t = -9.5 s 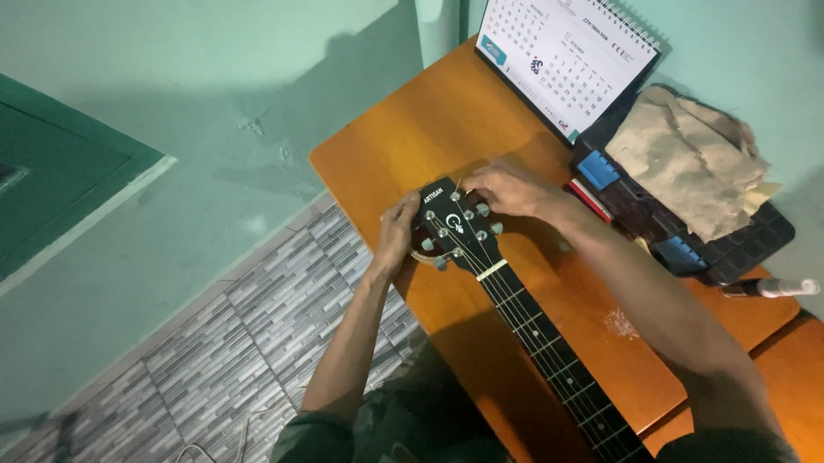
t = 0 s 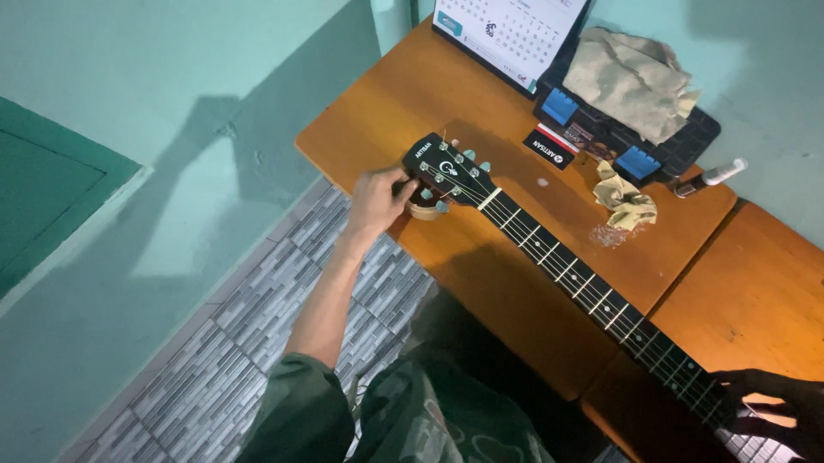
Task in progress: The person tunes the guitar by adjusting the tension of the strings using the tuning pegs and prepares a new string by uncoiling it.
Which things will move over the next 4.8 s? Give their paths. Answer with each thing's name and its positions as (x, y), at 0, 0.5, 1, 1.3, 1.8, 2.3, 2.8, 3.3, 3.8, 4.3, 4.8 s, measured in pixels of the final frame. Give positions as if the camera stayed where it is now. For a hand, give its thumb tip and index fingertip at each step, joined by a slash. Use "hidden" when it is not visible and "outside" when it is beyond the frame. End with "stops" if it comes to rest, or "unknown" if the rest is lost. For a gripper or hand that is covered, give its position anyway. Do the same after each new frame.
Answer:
orange travel guitar: (605, 305) (609, 308) (616, 322) (624, 327) (625, 329) (622, 331) (624, 332) (620, 323) (627, 334) stops
left hand: (417, 187)/(411, 190) (413, 198)/(409, 203) (411, 189)/(408, 200) (411, 191)/(408, 193) (413, 188)/(409, 195) (412, 188)/(412, 192) (414, 185)/(415, 191) (429, 122)/(415, 138) (461, 152)/(441, 137) (457, 147)/(441, 138) (451, 145)/(438, 147)

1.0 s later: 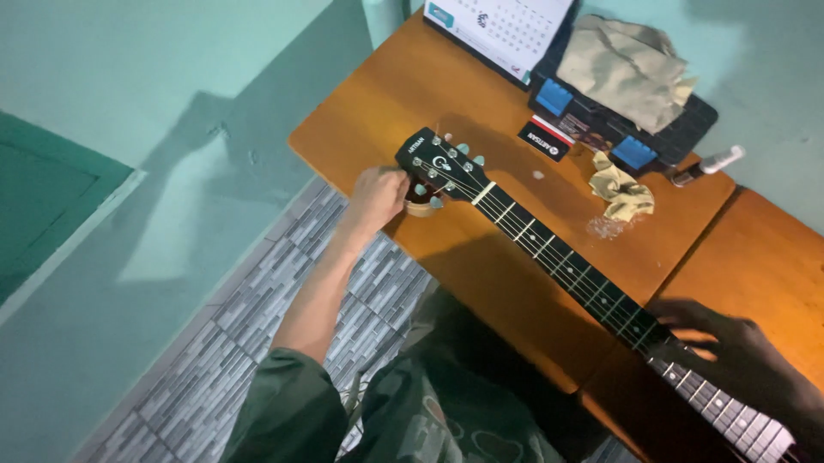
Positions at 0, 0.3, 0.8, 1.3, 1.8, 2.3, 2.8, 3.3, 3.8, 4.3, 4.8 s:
orange travel guitar: (618, 313) (626, 317) (627, 320) (624, 322) (626, 323) (622, 314) (629, 325) (626, 325) (625, 326) (626, 334) (637, 347)
left hand: (408, 185)/(405, 196) (408, 186)/(405, 189) (409, 184)/(406, 191) (408, 184)/(408, 188) (411, 181)/(412, 186) (423, 116)/(410, 133) (457, 146)/(436, 131) (453, 141)/(436, 132) stops
right hand: (664, 358)/(653, 310) (624, 326)/(613, 289) (620, 310)/(606, 284) (622, 309)/(608, 288) (619, 300)/(608, 284) (623, 301)/(609, 281) (630, 291)/(609, 286) (622, 302)/(604, 280) (625, 298)/(604, 279) (621, 301)/(602, 283) (621, 288)/(602, 278)

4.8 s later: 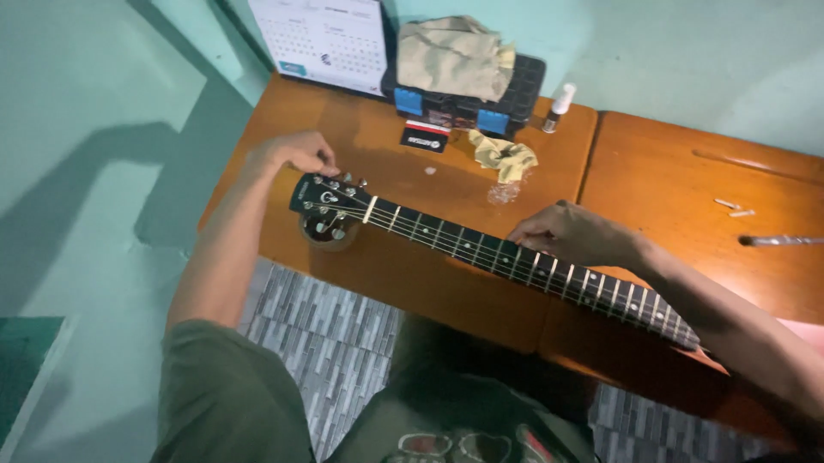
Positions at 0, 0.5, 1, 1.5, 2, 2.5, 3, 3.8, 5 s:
orange travel guitar: (579, 286) (638, 312) stops
coiled guitar string: hidden hidden outside (817, 167) (820, 164) outside (800, 143) outside outside
left hand: (339, 173)/(331, 174) (514, 204)/(519, 197) (557, 240)/(554, 234) (557, 234)/(555, 232) (717, 180)/(720, 177) outside (765, 124)/(766, 137) (819, 144)/(823, 157) (822, 172)/(818, 174)
right hand: (520, 243)/(505, 241) (638, 314)/(629, 286) outside (823, 178)/outside outside (813, 192)/(820, 186) (754, 184)/(756, 177) outside outside

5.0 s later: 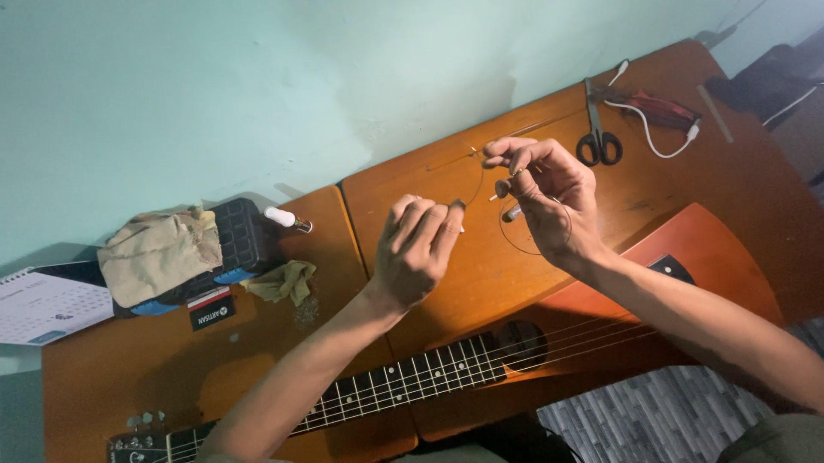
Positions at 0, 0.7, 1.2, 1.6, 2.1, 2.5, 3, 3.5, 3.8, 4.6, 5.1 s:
coiled guitar string: (528, 216) (552, 210) (519, 231) (528, 239) (518, 218) (515, 209) (492, 205) (474, 217) (429, 235) (444, 273) (521, 234)
left hand: (455, 211)/(457, 211) (447, 206)/(453, 203) (456, 208)/(463, 187) (454, 219)/(462, 192) (468, 202)/(485, 179) (493, 201)/(494, 190) (489, 182)/(490, 174) (463, 197)/(463, 193) (427, 210)/(438, 211) (446, 247)/(469, 246) (520, 210)/(538, 207)
right hand: (513, 169)/(517, 177) (516, 169)/(516, 176) (486, 199)/(488, 209) (483, 211)/(480, 218) (490, 184)/(487, 190) (502, 156)/(501, 157) (507, 140)/(500, 146) (491, 159)/(475, 151) (449, 205)/(451, 211) (489, 249)/(475, 258) (553, 211)/(540, 216)

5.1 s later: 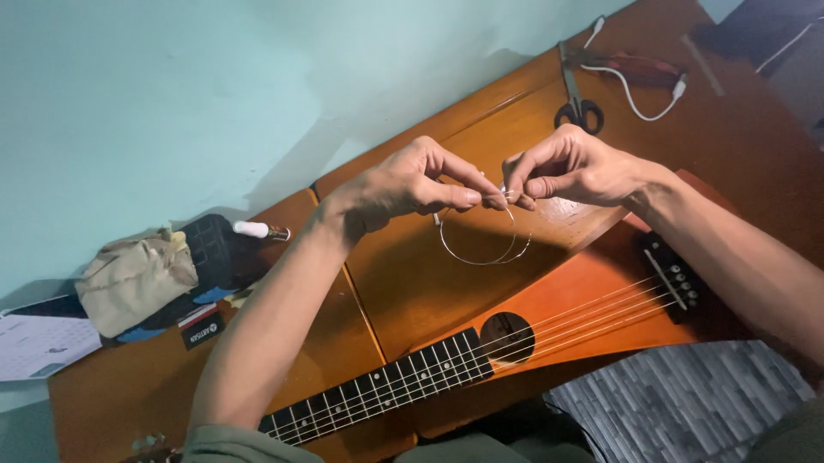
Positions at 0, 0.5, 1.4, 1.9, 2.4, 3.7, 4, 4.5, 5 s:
coiled guitar string: (484, 229) (481, 216) (425, 144) (318, 371) (342, 375) (451, 226) (447, 236) (458, 244) (456, 260)
left hand: (483, 202)/(502, 197) (481, 190)/(500, 184) (338, 135)/(351, 120) (278, 352)/(282, 325) (310, 384)/(315, 370) (399, 221)/(407, 193) (439, 246)/(442, 214) (435, 247)/(438, 227) (440, 247)/(428, 220)
right hand: (522, 197)/(510, 203) (519, 182)/(511, 190) (502, 117)/(493, 95) (336, 386)/(331, 381) (361, 361)/(354, 352) (452, 200)/(445, 200) (468, 231)/(457, 239) (476, 232)/(464, 226) (478, 262)/(458, 228)

